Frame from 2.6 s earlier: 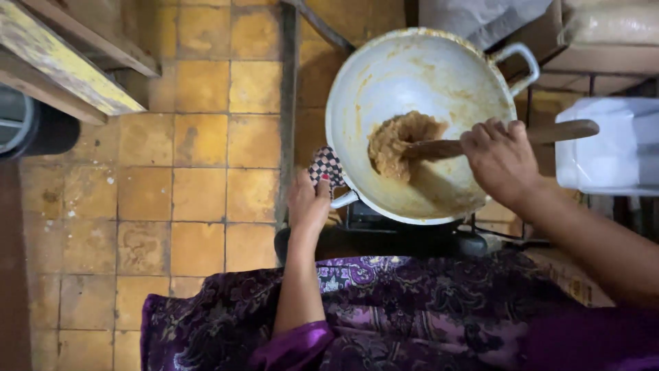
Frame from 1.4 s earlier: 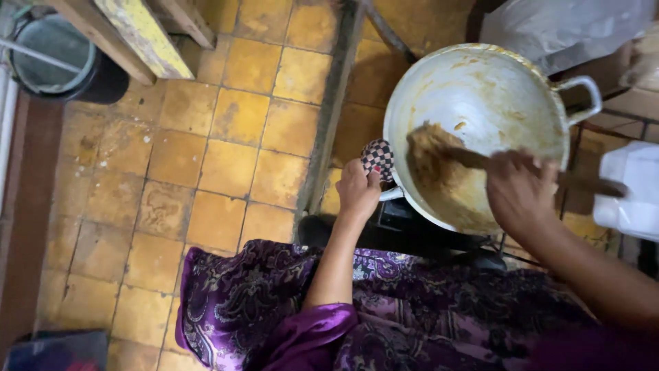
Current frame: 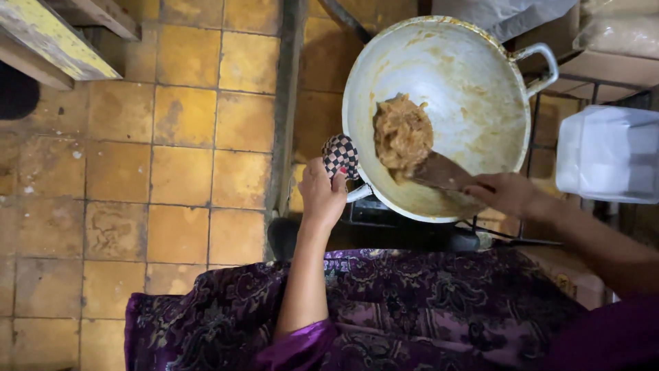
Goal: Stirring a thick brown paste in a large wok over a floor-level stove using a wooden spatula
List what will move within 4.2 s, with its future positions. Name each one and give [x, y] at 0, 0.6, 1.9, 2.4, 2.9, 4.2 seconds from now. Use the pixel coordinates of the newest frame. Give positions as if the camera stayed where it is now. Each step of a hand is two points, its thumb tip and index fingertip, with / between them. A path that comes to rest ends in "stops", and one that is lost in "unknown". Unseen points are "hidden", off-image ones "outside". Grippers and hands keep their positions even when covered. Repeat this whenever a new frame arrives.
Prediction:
wooden spatula: [474, 184] [502, 158] [482, 78] [483, 146] [471, 147] [516, 171]
right hand: [467, 188]/[467, 186] [501, 143]/[483, 162] [493, 89]/[478, 65] [463, 156]/[459, 123] [453, 159]/[451, 130] [493, 175]/[481, 158]

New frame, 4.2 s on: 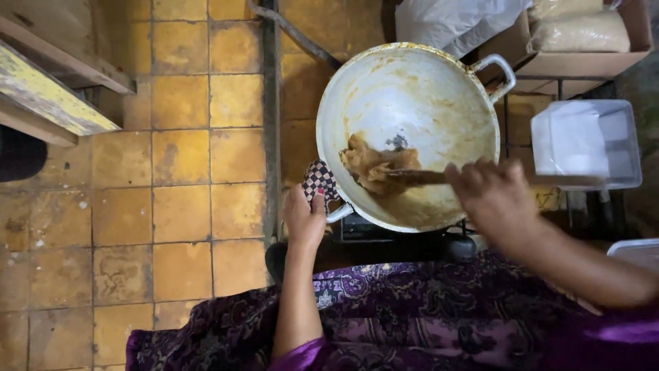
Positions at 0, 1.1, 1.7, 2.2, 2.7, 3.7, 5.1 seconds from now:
wooden spatula: [484, 178] [454, 179] [449, 171] [461, 154] [550, 166] [488, 175] [499, 145]
right hand: [465, 185]/[451, 170] [467, 182]/[451, 173] [438, 150]/[422, 171] [461, 175]/[451, 159] [526, 170]/[529, 153] [469, 188]/[448, 159] [478, 159]/[468, 155]

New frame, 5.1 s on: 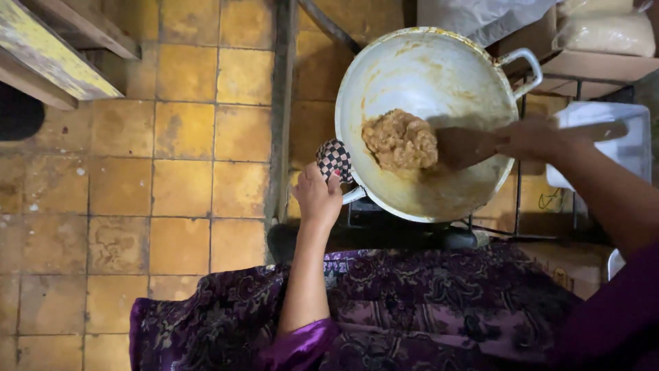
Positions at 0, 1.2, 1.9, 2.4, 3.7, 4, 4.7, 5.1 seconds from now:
wooden spatula: [520, 139] [483, 144] [505, 144] [505, 175] [593, 235] [601, 196] [528, 200] [549, 215]
left hand: [336, 177]/[321, 170] [328, 174]/[314, 166] [319, 171]/[305, 160] [322, 167]/[307, 166] [324, 165]/[310, 171] stops
right hand: [497, 152]/[486, 147] [484, 145]/[482, 161] [508, 145]/[505, 166] [508, 183]/[510, 186] [588, 246]/[598, 240] [594, 212]/[624, 208] [542, 229]/[535, 194] [576, 244]/[563, 209]

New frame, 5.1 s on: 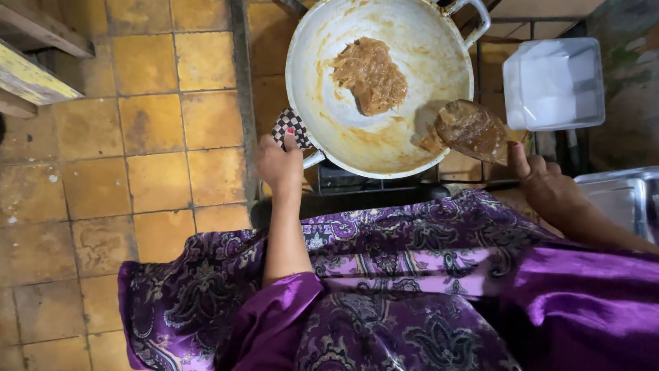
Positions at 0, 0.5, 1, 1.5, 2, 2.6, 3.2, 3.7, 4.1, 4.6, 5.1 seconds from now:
wooden spatula: [507, 156] [545, 149] [531, 115] [513, 165] [553, 149] [537, 112] [480, 101] [443, 87] [457, 109] [467, 104] [507, 121]
right hand: [534, 180]/[518, 147] [575, 163]/[549, 135] [539, 136]/[536, 98] [523, 181]/[518, 153] [584, 164]/[558, 149] [536, 119]/[511, 94] [490, 116]/[475, 84] [463, 115]/[438, 84] [475, 124]/[444, 107] [469, 115]/[462, 109] [438, 141]/[429, 130]

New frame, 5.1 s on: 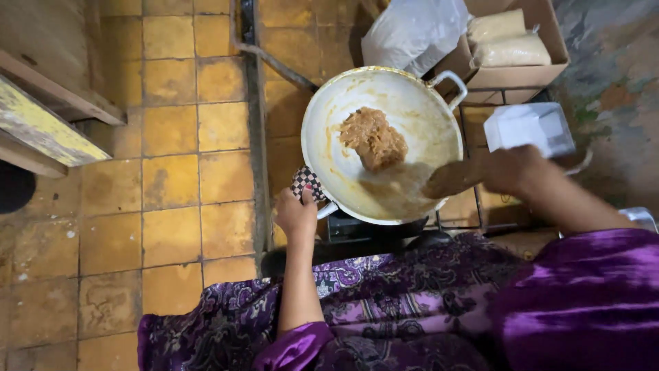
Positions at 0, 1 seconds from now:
wooden spatula: [494, 168] [409, 178]
right hand: [436, 186]/[428, 178] [404, 179]/[402, 179]

